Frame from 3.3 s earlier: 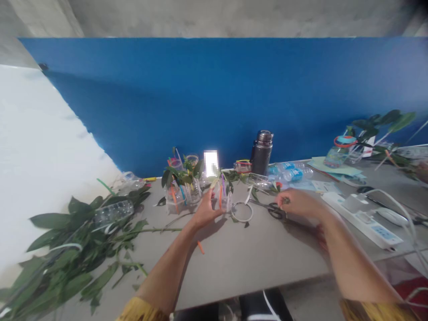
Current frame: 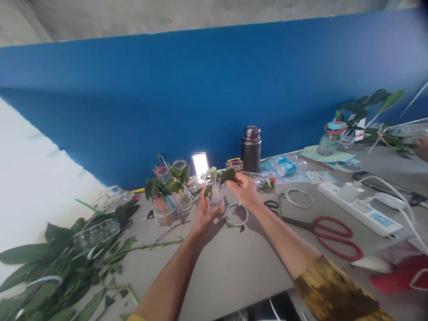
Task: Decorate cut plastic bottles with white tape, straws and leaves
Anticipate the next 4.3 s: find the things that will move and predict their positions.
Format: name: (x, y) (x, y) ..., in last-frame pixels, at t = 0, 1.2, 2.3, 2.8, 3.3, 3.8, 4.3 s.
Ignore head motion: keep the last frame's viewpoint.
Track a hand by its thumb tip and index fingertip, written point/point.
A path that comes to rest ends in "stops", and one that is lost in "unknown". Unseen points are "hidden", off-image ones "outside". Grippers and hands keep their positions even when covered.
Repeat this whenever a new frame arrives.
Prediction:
right hand: (227, 182)/(227, 184) (223, 185)/(227, 189) (237, 196)/(236, 200) (240, 202)/(238, 204) (225, 208)/(221, 197) (224, 206)/(224, 204) (226, 204)/(222, 205)

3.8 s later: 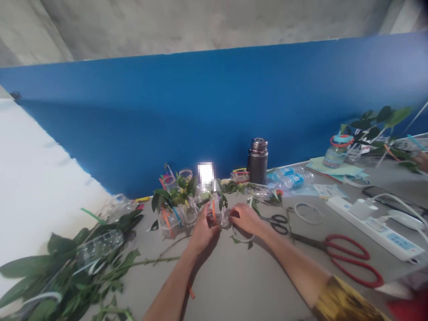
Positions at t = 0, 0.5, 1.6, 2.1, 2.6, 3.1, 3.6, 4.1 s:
cut clear bottle decorated with straws and leaves: (220, 210) (218, 209) (219, 206) (221, 205) (224, 195) (226, 194) (228, 192) (229, 191)
right hand: (230, 218)/(230, 216) (232, 216)/(228, 217) (230, 214)/(228, 215) (232, 212)/(231, 213) (235, 209)/(234, 211) stops

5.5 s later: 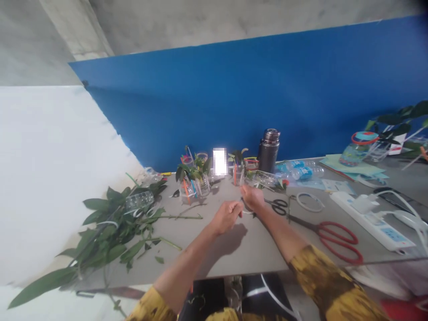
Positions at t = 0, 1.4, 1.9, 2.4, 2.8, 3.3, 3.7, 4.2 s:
clear cut bottle top: (219, 183) (218, 180) (224, 183) (230, 193) (224, 199) stops
white and green bottle cap: hidden hidden hidden (231, 184) (221, 189) stops
left hand: (243, 205)/(240, 219) (215, 190)/(218, 189) (214, 191)/(216, 191) (231, 205)/(225, 188) (230, 206)/(225, 193) (231, 207)/(228, 198) (232, 209)/(231, 199) (232, 209)/(231, 196)
right hand: (242, 188)/(242, 192) (222, 183)/(218, 174) (233, 189)/(231, 185) (228, 189)/(230, 190) (228, 191)/(227, 188) (219, 191)/(226, 191) (219, 193)/(226, 190) (221, 195)/(226, 190)

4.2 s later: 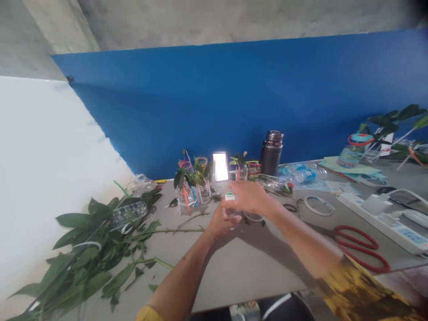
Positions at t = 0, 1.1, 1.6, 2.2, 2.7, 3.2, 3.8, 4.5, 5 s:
white tape roll with a loose end: (253, 216) (253, 216) (253, 216) (255, 213) (251, 199) (246, 196) (254, 198) (252, 209) (259, 211)
clear cut bottle top: (231, 208) (230, 205) (230, 204) (228, 204) (227, 202) (226, 201) (231, 198) stops
white and green bottle cap: (230, 195) (309, 194) (310, 196) (311, 200) stops
left hand: (239, 218)/(236, 203) (235, 212)/(230, 197) (233, 210)/(226, 195) (233, 210)/(226, 198) (230, 210)/(225, 198) (229, 208)/(222, 195) (225, 206)/(224, 200) (236, 211)/(241, 211) (229, 206)/(232, 209)
right hand: (227, 201)/(231, 196) (311, 195)/(307, 191) (279, 191)/(279, 197) (244, 211)/(248, 212) (248, 201)/(250, 205) (249, 187)/(256, 194) (254, 187)/(258, 194) (241, 195)/(249, 201) (248, 197)/(248, 206)

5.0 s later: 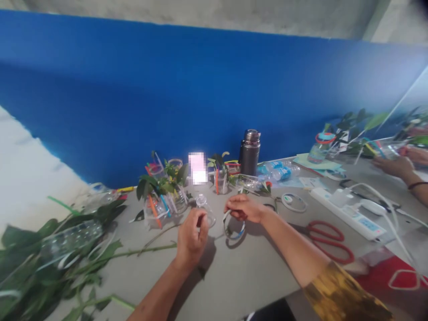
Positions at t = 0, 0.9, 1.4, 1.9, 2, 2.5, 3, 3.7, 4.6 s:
white tape roll with a loose end: (234, 224) (229, 214) (226, 221) (230, 207) (230, 208) (227, 214) (227, 213) (228, 208) (223, 213)
left hand: (203, 218)/(207, 220) (217, 221)/(218, 216) (215, 225)/(218, 230) (212, 222)/(213, 225) (208, 218)/(211, 224) (212, 218)/(209, 226) (202, 210)/(201, 211) (204, 204)/(197, 198) (204, 205)/(199, 197)
right hand: (224, 205)/(225, 213) (225, 199)/(227, 205) (219, 204)/(222, 208) (228, 191)/(227, 197) (227, 193)/(226, 198) (222, 211)/(222, 212) (219, 207)/(221, 214) (218, 197)/(218, 204) (208, 198)/(211, 203)

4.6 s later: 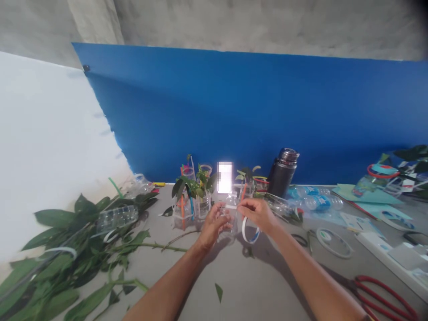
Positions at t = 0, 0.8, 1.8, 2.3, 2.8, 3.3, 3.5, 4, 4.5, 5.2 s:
white tape roll with a loose end: (251, 229) (247, 235) (247, 229) (249, 233) (248, 230) (246, 222) (246, 222) (246, 218) (249, 216) (255, 226)
left hand: (231, 216)/(225, 205) (229, 212)/(223, 204) (224, 212)/(225, 206) (222, 210)/(226, 207) (219, 208)/(226, 207) (220, 203)/(224, 207) (229, 210)/(226, 208) (232, 212)/(226, 206) (230, 210)/(221, 208) (230, 214)/(217, 210)
right hand: (237, 209)/(238, 215) (233, 213)/(235, 219) (237, 217)/(241, 221) (237, 218)/(240, 221) (236, 219)/(238, 221) (237, 213)/(240, 216) (236, 213)/(240, 216) (238, 211)/(240, 214) (241, 210)/(241, 213) (245, 213)/(246, 217)

